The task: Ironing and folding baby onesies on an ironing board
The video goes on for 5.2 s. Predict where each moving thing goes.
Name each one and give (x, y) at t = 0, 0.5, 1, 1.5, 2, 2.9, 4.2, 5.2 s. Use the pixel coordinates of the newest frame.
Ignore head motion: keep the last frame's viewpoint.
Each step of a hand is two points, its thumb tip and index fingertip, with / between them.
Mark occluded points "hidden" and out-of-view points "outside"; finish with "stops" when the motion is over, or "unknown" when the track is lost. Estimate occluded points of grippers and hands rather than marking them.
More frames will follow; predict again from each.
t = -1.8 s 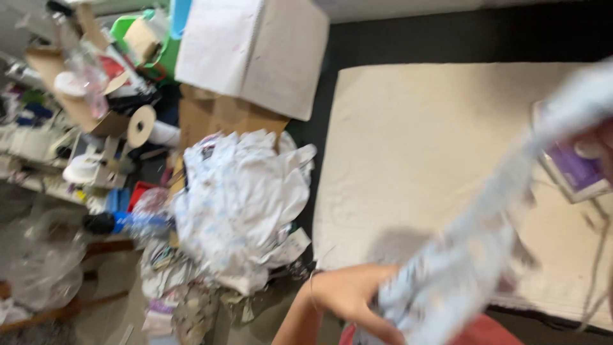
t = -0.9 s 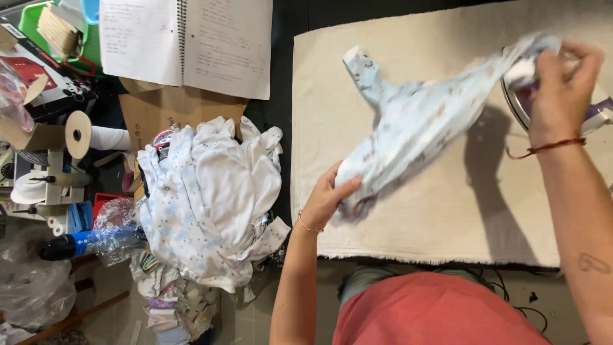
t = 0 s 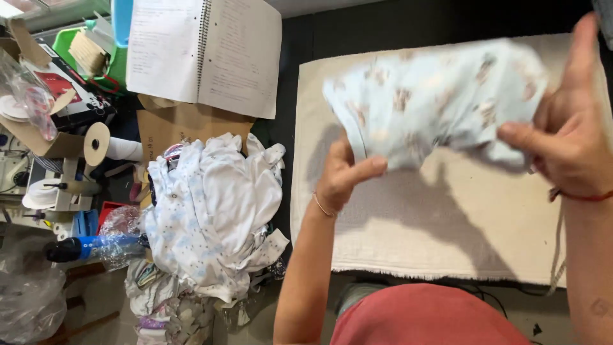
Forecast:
light blue printed baby onesie: (436, 101) (398, 167) (401, 187) (403, 185) (399, 179) (410, 192) (399, 181) (400, 176)
left hand: (383, 161)/(379, 156) (368, 229)/(360, 235) (364, 262)/(353, 260) (348, 128)/(344, 127) (319, 132)/(318, 133) (408, 100)/(406, 107) (371, 135)/(359, 121) (357, 225)/(351, 231)
right hand: (497, 128)/(571, 26) (438, 233)/(440, 233) (454, 257)/(462, 261) (427, 118)/(428, 120) (451, 119)/(467, 92) (415, 125)/(419, 120) (420, 108)/(420, 106) (453, 192)/(458, 195)

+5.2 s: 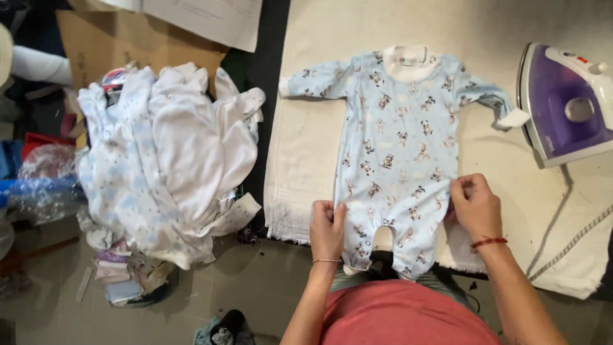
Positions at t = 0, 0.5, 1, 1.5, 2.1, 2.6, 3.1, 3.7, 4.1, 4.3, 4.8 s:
light blue printed baby onesie: (399, 153) (400, 168) (396, 156) (386, 165) (389, 154) (392, 139) stops
purple and white steam iron: (570, 105) (563, 106) (406, 175) (393, 211) (388, 181) (390, 199) (368, 133) (371, 155) (433, 97) (426, 143) (424, 146)
left hand: (342, 206)/(334, 212) (338, 215)/(340, 219) (331, 213)/(334, 219) (328, 216)/(329, 222) (332, 217)/(331, 222) (334, 220)/(327, 222) (334, 68)/(322, 59) (328, 63)/(318, 63) (326, 64)/(317, 63) (323, 58)/(316, 62) (328, 64)/(317, 65)
right hand: (456, 183)/(459, 186) (574, 86)/(595, 63) (408, 173)/(394, 146) (408, 225)/(384, 202) (394, 188)/(381, 169) (386, 213)/(369, 186) (376, 126)/(388, 101) (375, 162)/(388, 133) (447, 83)/(464, 71) (442, 129)/(461, 110) (433, 129)/(448, 110)

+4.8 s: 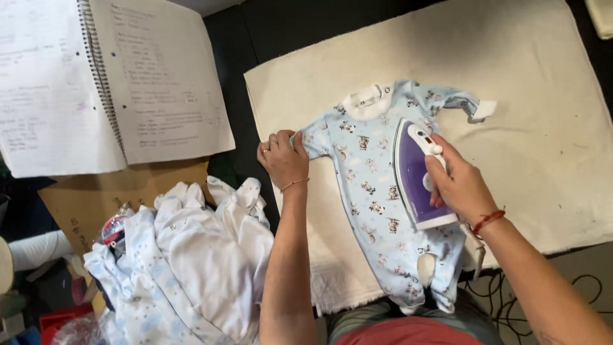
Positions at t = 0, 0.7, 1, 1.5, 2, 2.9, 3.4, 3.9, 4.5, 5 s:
light blue printed baby onesie: (391, 184) (391, 184) (391, 184) (391, 184) (391, 184) (400, 188) (414, 203) (423, 210) (434, 210) (409, 204)
purple and white steam iron: (425, 174) (422, 157) (425, 148) (385, 136) (395, 200) (412, 154) (441, 172) (441, 173) (430, 164) (426, 164)
left hand: (300, 131)/(291, 136) (301, 131)/(292, 135) (301, 131)/(292, 136) (301, 131)/(292, 136) (295, 128)/(290, 135) (478, 269)/(452, 261) (464, 265)/(459, 272) (468, 271)/(464, 272) (480, 261)/(482, 267) (497, 262)/(496, 267)
right hand: (424, 154)/(426, 131) (422, 148)/(416, 124) (416, 137)/(415, 114) (372, 144)/(358, 123) (396, 198)/(382, 171) (410, 160)/(378, 141) (432, 178)/(400, 161) (431, 180)/(401, 166) (435, 165)/(398, 166) (449, 162)/(418, 177)

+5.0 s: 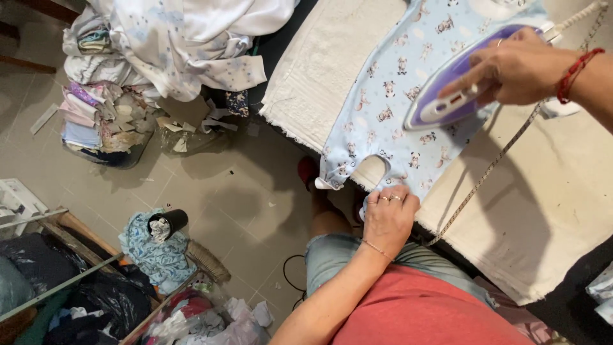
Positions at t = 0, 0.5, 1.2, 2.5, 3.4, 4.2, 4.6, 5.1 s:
light blue printed baby onesie: (417, 91) (422, 84) (413, 116) (400, 120) (397, 120) (406, 93) (403, 99) (430, 87)
purple and white steam iron: (465, 84) (438, 134) (423, 83) (405, 85) (402, 84) (328, 126) (411, 55) (350, 121)
left hand: (416, 203)/(411, 205) (371, 222)/(364, 221) (324, 180)/(316, 182) (290, 183)/(303, 187) (299, 187)/(298, 174) (308, 200)/(297, 189) (313, 206)/(304, 189) (319, 200)/(310, 183)
right hand: (482, 103)/(444, 91) (461, 161)/(423, 168) (436, 87)/(404, 75) (418, 91)/(387, 80) (416, 93)/(386, 81) (341, 156)/(314, 160) (421, 72)/(388, 61) (355, 135)/(326, 145)

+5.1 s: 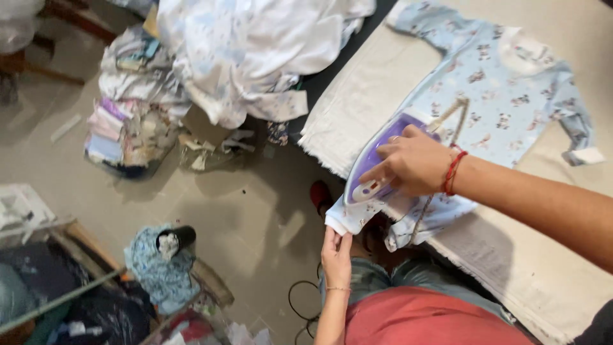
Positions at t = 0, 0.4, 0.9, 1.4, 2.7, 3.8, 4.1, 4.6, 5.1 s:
light blue printed baby onesie: (460, 134) (455, 131) (482, 107) (467, 110) (463, 116) stops
purple and white steam iron: (388, 161) (505, 102) (470, 139) (480, 95) (476, 96) outside outside outside (414, 8)
left hand: (349, 232)/(338, 214) (351, 229)/(339, 212) (355, 128)/(354, 120) outside/(391, 1) (430, 41)/(464, 13) outside outside outside outside/(351, 5)
right hand: (393, 174)/(363, 181) (496, 89)/(494, 64) (467, 121)/(475, 94) (489, 72)/(503, 66) (488, 75)/(507, 71) outside outside outside outside

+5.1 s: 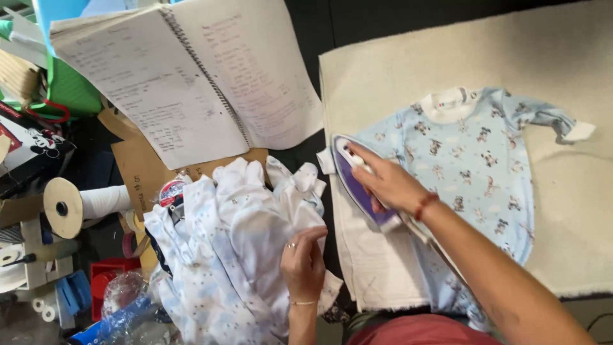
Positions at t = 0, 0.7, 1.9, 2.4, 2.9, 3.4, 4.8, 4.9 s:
light blue printed baby onesie: (469, 192) (469, 192) (446, 191) (454, 186) (446, 189) (439, 191) (481, 193) (481, 193)
purple and white steam iron: (365, 182) (505, 211) (504, 204) (504, 204) (504, 204) (504, 204) (503, 207) (485, 208)
left hand: (310, 240)/(326, 235) (469, 247)/(482, 240) (609, 131)/(591, 125) (612, 113)/(599, 112) (543, 132)/(547, 100) (538, 139)/(547, 103) outside unknown
right hand: (353, 170)/(346, 144) (511, 211)/(498, 174) (606, 125)/(600, 111) outside outside (612, 121)/outside (539, 222)/(523, 170) (494, 214)/(503, 164)

